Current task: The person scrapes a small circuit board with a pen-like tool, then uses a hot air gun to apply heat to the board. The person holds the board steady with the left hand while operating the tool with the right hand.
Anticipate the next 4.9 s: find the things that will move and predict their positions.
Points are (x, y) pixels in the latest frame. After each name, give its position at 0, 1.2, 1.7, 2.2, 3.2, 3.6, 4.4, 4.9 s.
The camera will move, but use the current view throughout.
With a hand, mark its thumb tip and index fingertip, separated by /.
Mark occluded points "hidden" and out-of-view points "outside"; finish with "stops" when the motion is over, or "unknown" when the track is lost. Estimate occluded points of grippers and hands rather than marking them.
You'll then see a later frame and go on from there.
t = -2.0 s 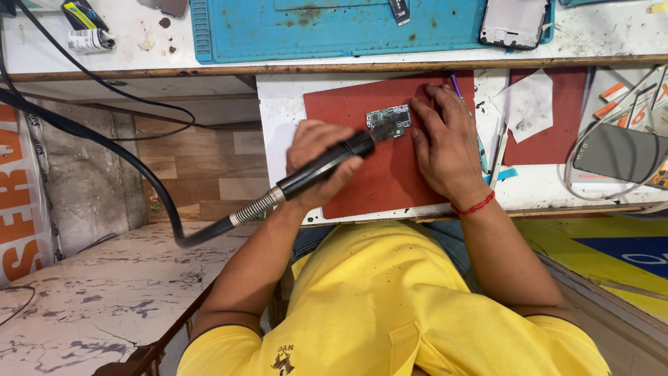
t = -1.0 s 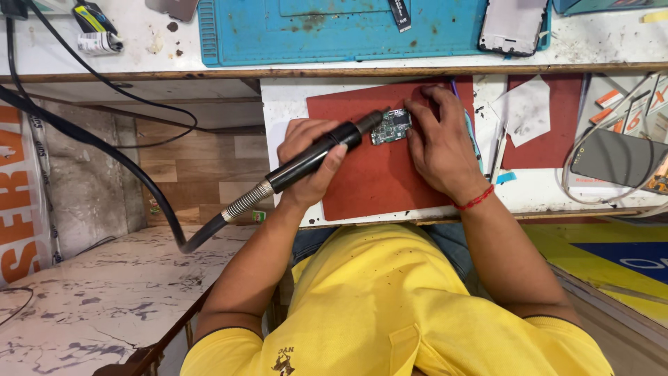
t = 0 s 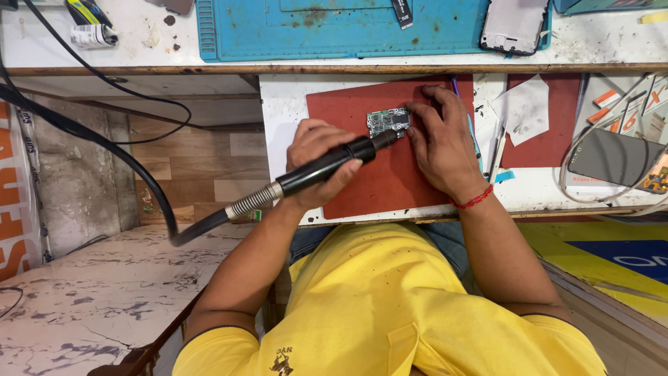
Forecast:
black hot air gun: (326, 167) (314, 163) (308, 153) (316, 159) (320, 163) (317, 162) (309, 163) (317, 170)
left hand: (357, 158)/(351, 135) (344, 153)/(340, 135) (346, 148)/(342, 133) (353, 154)/(345, 131) (348, 151)/(343, 132) (344, 147)/(338, 128) (342, 154)/(337, 136) (344, 157)/(340, 139)
right hand: (411, 131)/(410, 105) (412, 131)/(409, 103) (408, 134)/(405, 106) (411, 131)/(407, 106) (406, 137)/(404, 107) (404, 133)/(398, 106) stops

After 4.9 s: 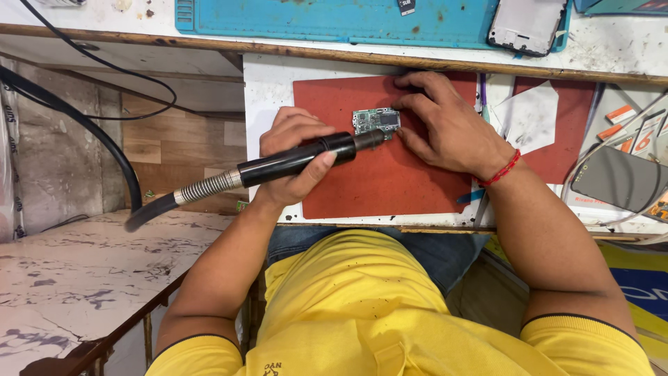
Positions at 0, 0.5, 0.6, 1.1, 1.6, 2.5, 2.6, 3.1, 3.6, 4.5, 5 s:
black hot air gun: (297, 161) (290, 148) (294, 149) (301, 157) (304, 154) (296, 152) (291, 147) (299, 159) (293, 156) (294, 158) (294, 148)
left hand: (328, 148)/(327, 128) (322, 136)/(317, 114) (329, 143)/(326, 122) (333, 148)/(329, 125) (334, 145)/(328, 118) (328, 140)/(323, 119) (334, 141)/(328, 119) (332, 149)/(328, 125) (322, 140)/(319, 122) (323, 144)/(324, 128) (327, 141)/(320, 115)

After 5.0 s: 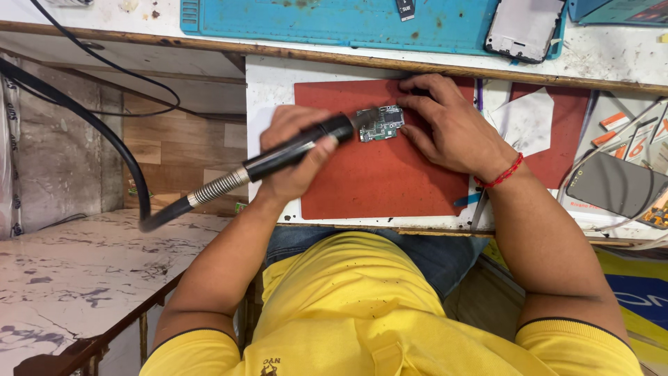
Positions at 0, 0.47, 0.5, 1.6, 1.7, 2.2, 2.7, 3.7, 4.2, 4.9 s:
black hot air gun: (299, 149) (298, 147) (300, 151) (292, 147) (303, 162) (295, 152) (291, 147) (308, 161) (303, 155) (297, 149)
left hand: (332, 142)/(325, 117) (337, 149)/(333, 125) (339, 150)/(334, 127) (330, 147)/(328, 127) (332, 151)/(331, 132) (326, 141)/(322, 120) (330, 144)/(327, 126) stops

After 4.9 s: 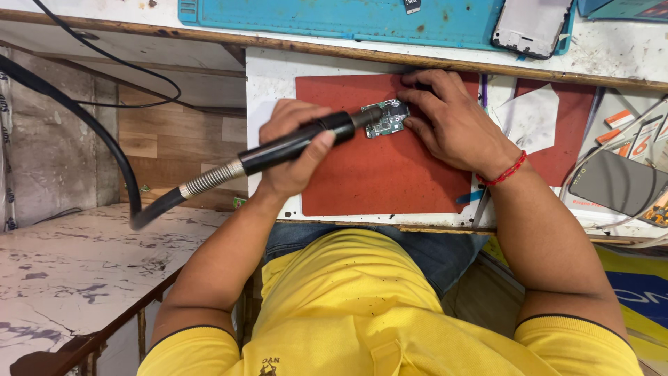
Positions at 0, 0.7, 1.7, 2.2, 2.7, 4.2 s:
black hot air gun: (297, 145) (302, 149) (302, 146) (306, 158) (304, 153) (307, 160)
right hand: (407, 124)/(399, 92) (405, 131)/(402, 100) (407, 132)/(401, 101) (410, 132)/(403, 103) (401, 144)/(396, 105) (407, 135)/(408, 105)

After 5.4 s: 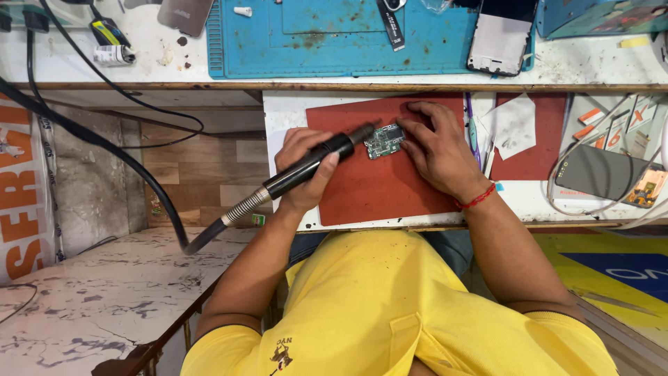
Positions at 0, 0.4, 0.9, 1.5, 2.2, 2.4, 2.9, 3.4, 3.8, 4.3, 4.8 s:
black hot air gun: (309, 167) (308, 171) (306, 169) (314, 179) (312, 174) (310, 172) (313, 178) (322, 178) (327, 182) (309, 186) (315, 201)
left hand: (342, 163)/(337, 147) (338, 163)/(332, 145) (338, 162)/(332, 145) (343, 168)/(341, 151) (346, 166)/(341, 150) (342, 166)/(338, 150) (342, 167)/(337, 150) (350, 164)/(343, 146) (352, 171)/(348, 152) (341, 175)/(329, 155) (344, 186)/(333, 165)

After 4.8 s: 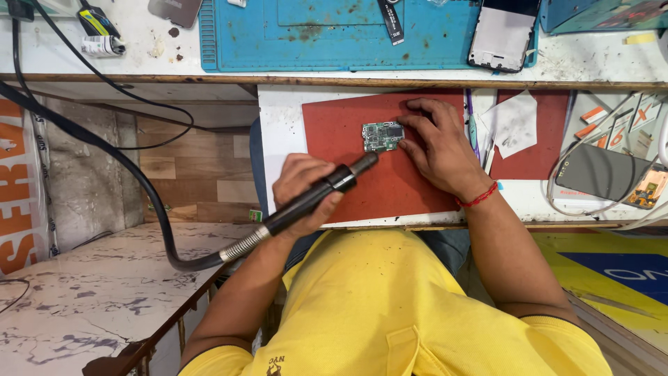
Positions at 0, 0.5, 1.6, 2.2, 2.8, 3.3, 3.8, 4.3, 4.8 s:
black hot air gun: (309, 202) (314, 201) (312, 175) (319, 178) (316, 174) (316, 183) (318, 176) (313, 170) (312, 168)
left hand: (339, 186)/(328, 164) (340, 185)/(327, 162) (342, 166)/(336, 144) (352, 174)/(345, 152) (350, 172)/(349, 154) (348, 171)/(345, 152) (345, 164)/(341, 148) (341, 163)/(335, 144) (346, 167)/(342, 149)

